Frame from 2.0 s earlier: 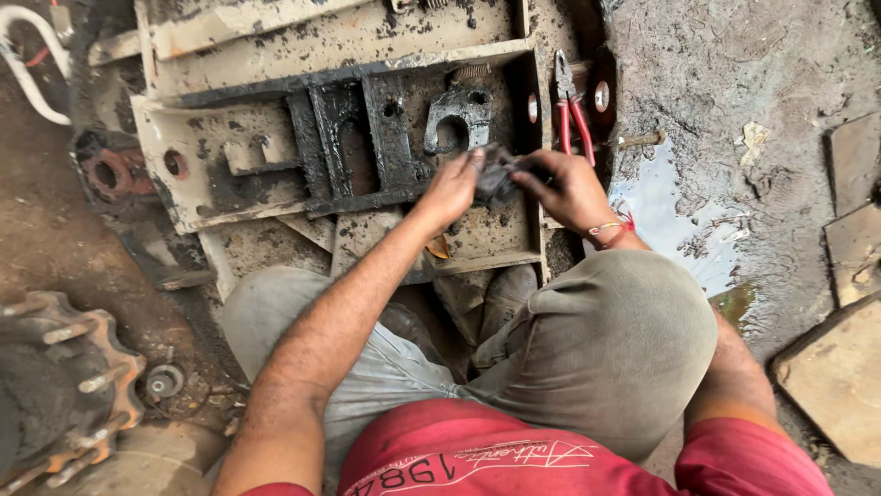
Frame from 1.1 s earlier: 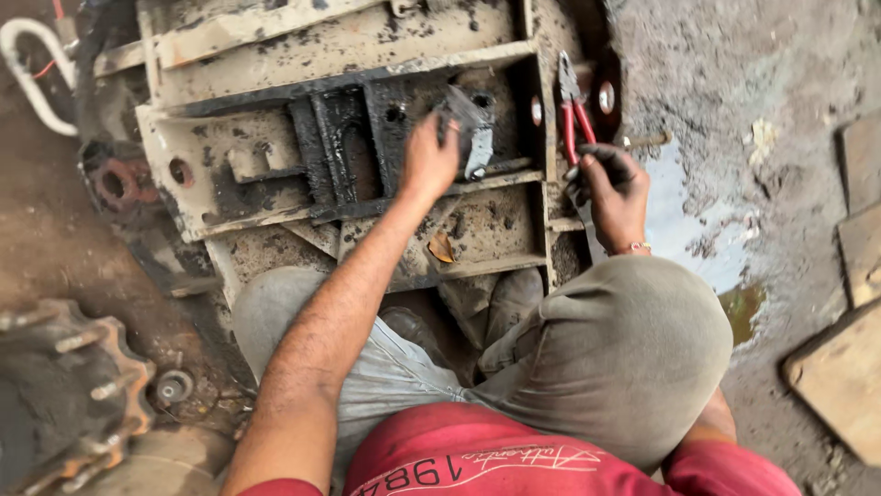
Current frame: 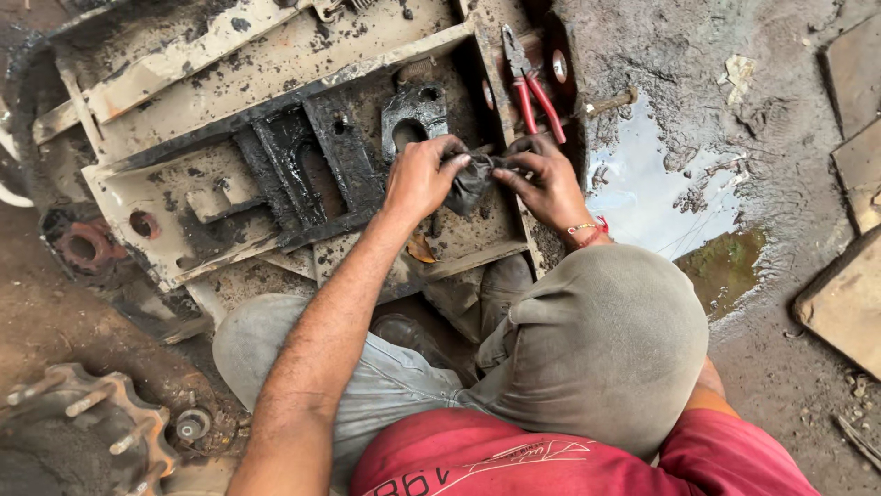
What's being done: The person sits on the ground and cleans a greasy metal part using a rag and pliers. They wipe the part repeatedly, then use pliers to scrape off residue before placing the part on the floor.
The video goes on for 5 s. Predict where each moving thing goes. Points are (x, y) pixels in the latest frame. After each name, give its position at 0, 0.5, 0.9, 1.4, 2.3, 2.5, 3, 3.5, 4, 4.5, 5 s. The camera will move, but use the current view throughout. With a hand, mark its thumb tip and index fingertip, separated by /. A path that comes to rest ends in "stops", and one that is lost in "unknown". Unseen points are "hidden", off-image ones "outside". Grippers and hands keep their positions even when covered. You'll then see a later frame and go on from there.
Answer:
dark greasy rag: (469, 180) (502, 182) (480, 163) (456, 147) (423, 140) (416, 138) (396, 160) (374, 184) (386, 205) (404, 231) (418, 232)
greasy U-shaped metal jaw: (414, 116) (414, 116) (414, 116) (414, 116) (412, 126) (407, 123) (416, 125) (394, 150) (404, 161) (415, 200) (432, 212)
left hand: (468, 163)/(466, 154) (501, 176)/(493, 160) (470, 161)/(468, 143) (432, 164)/(435, 158) (436, 159)/(423, 154) (415, 156)/(405, 157) (408, 149)/(391, 172) (372, 159)/(384, 165) (386, 182)/(389, 192) (420, 250)/(397, 240) (430, 250)/(427, 231)
right hand: (502, 179)/(506, 157) (498, 182)/(496, 158) (507, 154)/(515, 147) (513, 175)/(510, 136) (515, 182)/(513, 170) (517, 182)/(516, 170) (511, 196)/(510, 184) (511, 194)/(509, 183) (511, 191)/(509, 179) (513, 185)/(510, 174) (510, 165)/(508, 155)

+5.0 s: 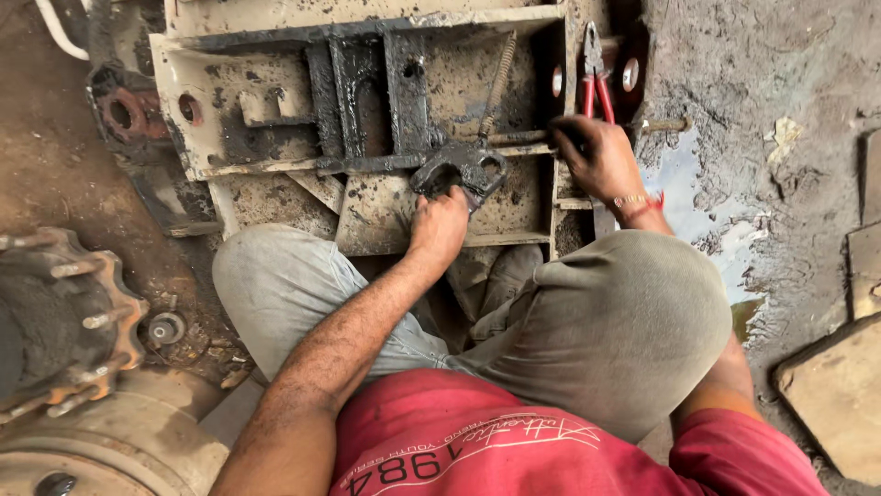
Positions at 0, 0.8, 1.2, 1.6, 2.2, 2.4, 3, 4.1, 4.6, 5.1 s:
dark greasy rag: (440, 190) (441, 204) (445, 207) (443, 203) (445, 199) (442, 197) (443, 196) (459, 204) stops
greasy U-shaped metal jaw: (461, 172) (454, 159) (457, 160) (456, 157) (457, 152) (458, 152) (455, 150) (466, 175) stops
left hand: (451, 211)/(450, 191) (445, 189)/(450, 196) (446, 193)/(444, 192) (446, 190)/(448, 197) (448, 187)/(448, 195) (442, 185)/(445, 191) (449, 178)/(455, 190) (462, 224)/(453, 200) (459, 225)/(453, 200) (467, 227)/(447, 193)
right hand: (555, 134)/(555, 122) (552, 130)/(550, 114) (508, 145)/(479, 109) (510, 141)/(498, 107) (501, 145)/(491, 106) (503, 140)/(495, 104) (526, 144)/(531, 107) (518, 136)/(499, 114) (524, 127)/(507, 108) (520, 146)/(482, 121)

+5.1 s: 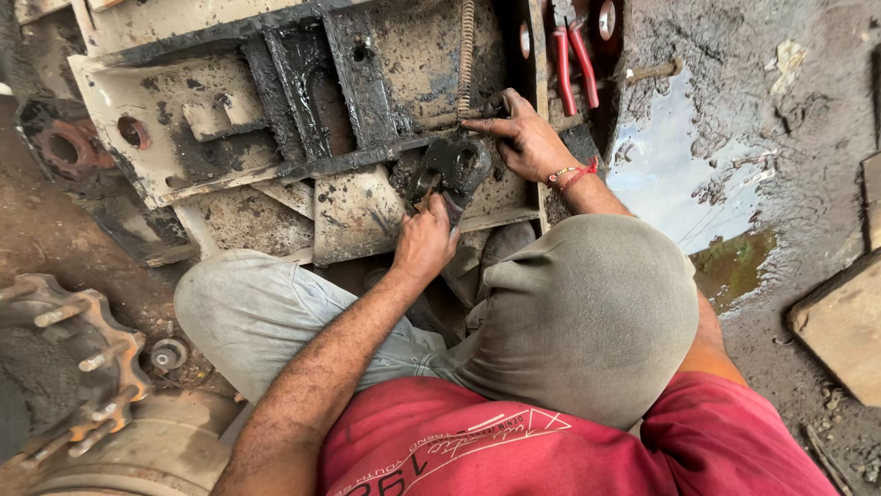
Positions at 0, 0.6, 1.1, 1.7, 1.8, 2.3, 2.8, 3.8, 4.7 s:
dark greasy rag: (443, 207) (444, 207) (438, 206) (411, 225) (412, 240) (423, 232) (423, 208) (442, 192) hidden
greasy U-shaped metal jaw: (453, 168) (455, 168) (450, 165) (421, 176) (423, 184) (435, 177) (427, 167) (456, 152) (431, 69)
red-handled pliers: (569, 36) (569, 36) (569, 36) (569, 36) (569, 36) (569, 36) (569, 36) (566, 57) (562, 64)
left hand: (454, 228)/(431, 194) (451, 223)/(426, 189) (447, 223)/(431, 193) (421, 217)/(422, 226) (415, 228)/(418, 234) (418, 216)/(427, 225) (435, 211)/(426, 203) (451, 211)/(448, 191) (381, 100)/(386, 74)
right hand: (505, 145)/(465, 121) (510, 141)/(485, 110) (503, 135)/(490, 107) (510, 132)/(501, 117) (508, 143)/(498, 129) (478, 146)/(468, 134) (553, 116)/(550, 99) (565, 94)/(583, 64) (555, 72)/(586, 52)

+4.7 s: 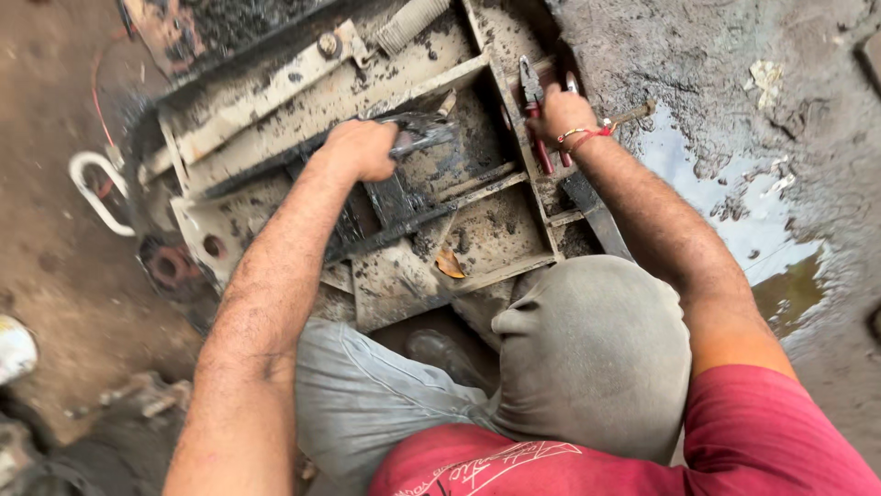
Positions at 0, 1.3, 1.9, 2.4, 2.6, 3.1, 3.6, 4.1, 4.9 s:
greasy U-shaped metal jaw: (417, 134) (417, 71) (426, 72) (432, 74) (433, 78) (430, 81) (443, 112) (446, 124) (432, 155)
red-handled pliers: (537, 109) (677, 89) (604, 135) (554, 116) (562, 114) (545, 115) (534, 150) (523, 166) (576, 187)
left hand: (381, 164)/(384, 144) (343, 93)/(369, 64) (356, 91)/(385, 59) (355, 87)/(388, 68) (357, 88)/(385, 79) (362, 95)/(395, 75) (372, 115)/(399, 100) (382, 117)/(406, 106) (407, 193)/(407, 168)
right hand: (535, 116)/(557, 95) (601, 136)/(585, 107) (542, 166)/(533, 167) (507, 149)/(496, 151) (522, 136)/(507, 150) (511, 126)/(499, 139) (502, 176)/(513, 183) (517, 196)/(526, 190) (566, 216)/(576, 204)

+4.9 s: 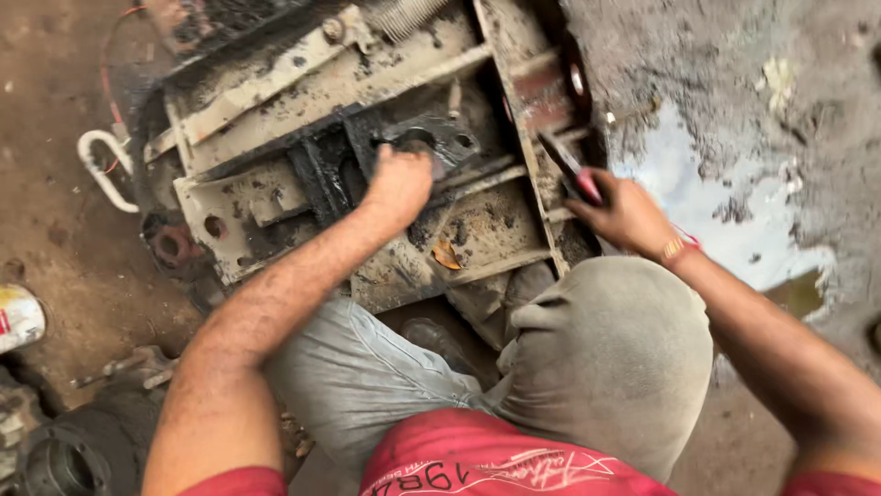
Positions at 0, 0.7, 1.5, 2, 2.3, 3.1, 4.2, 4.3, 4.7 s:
dark greasy rag: (429, 154) (453, 175) (377, 153) (373, 115) (347, 140) (407, 309) outside outside outside
greasy U-shaped metal jaw: (438, 143) (451, 155) (464, 167) stops
red-handled pliers: (577, 176) (549, 207) (595, 154) (598, 162) (464, 233) (452, 314) outside outside outside
left hand: (414, 182)/(414, 156) (455, 194)/(436, 165) (350, 149)/(348, 139) (327, 122)/(369, 97) (289, 142)/(338, 106) (354, 316)/(399, 289) outside outside outside
right hand: (575, 206)/(587, 193) (542, 235)/(553, 232) (579, 190)/(582, 171) (581, 233)/(585, 195) (468, 282)/(453, 244) (433, 348)/(438, 317) outside outside outside

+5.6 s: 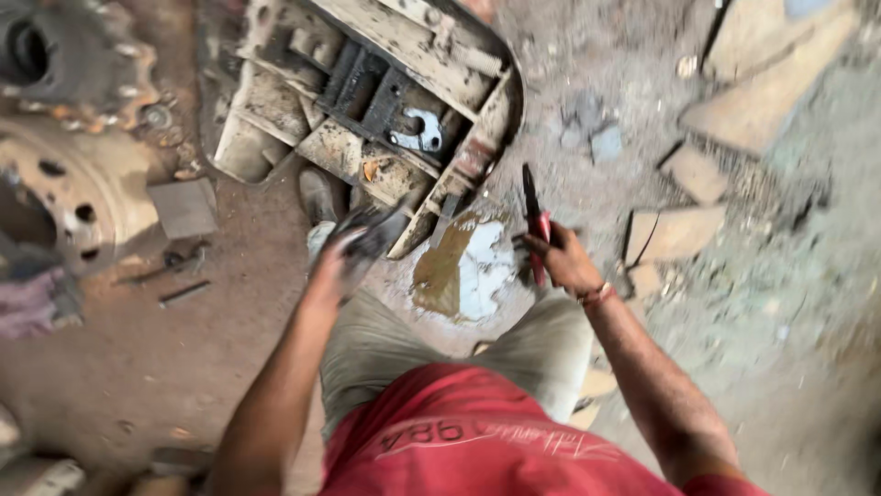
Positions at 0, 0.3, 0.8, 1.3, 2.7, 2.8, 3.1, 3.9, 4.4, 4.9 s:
dark greasy rag: (372, 234) (441, 143) (418, 103) (416, 124) (417, 130) (420, 134) (420, 132) (436, 153) (441, 158) (437, 182)
greasy U-shaped metal jaw: (418, 131) (418, 131) (418, 131) (430, 137) (432, 136) (433, 137) (438, 145) (438, 140) (437, 147) (432, 169)
red-handled pliers: (535, 223) (528, 181) (517, 173) (517, 171) (497, 114) (498, 114) (494, 113) (499, 140) (528, 175) (507, 139)
left hand: (356, 233)/(375, 215) (436, 151)/(432, 139) (428, 126)/(425, 104) (421, 143)/(419, 131) (429, 140)/(421, 134) (430, 142)/(421, 131) (430, 148)/(422, 136) (441, 147)/(440, 152) (440, 142)/(447, 150) (439, 170)/(437, 182)
right hand: (527, 239)/(526, 231) (517, 191)/(514, 195) (513, 180)/(509, 181) (512, 177)/(509, 175) (497, 125)/(500, 128) (496, 124)/(502, 127) (497, 126)/(505, 129) (502, 149)/(503, 153) (525, 181)/(521, 189) (509, 148)/(512, 147)

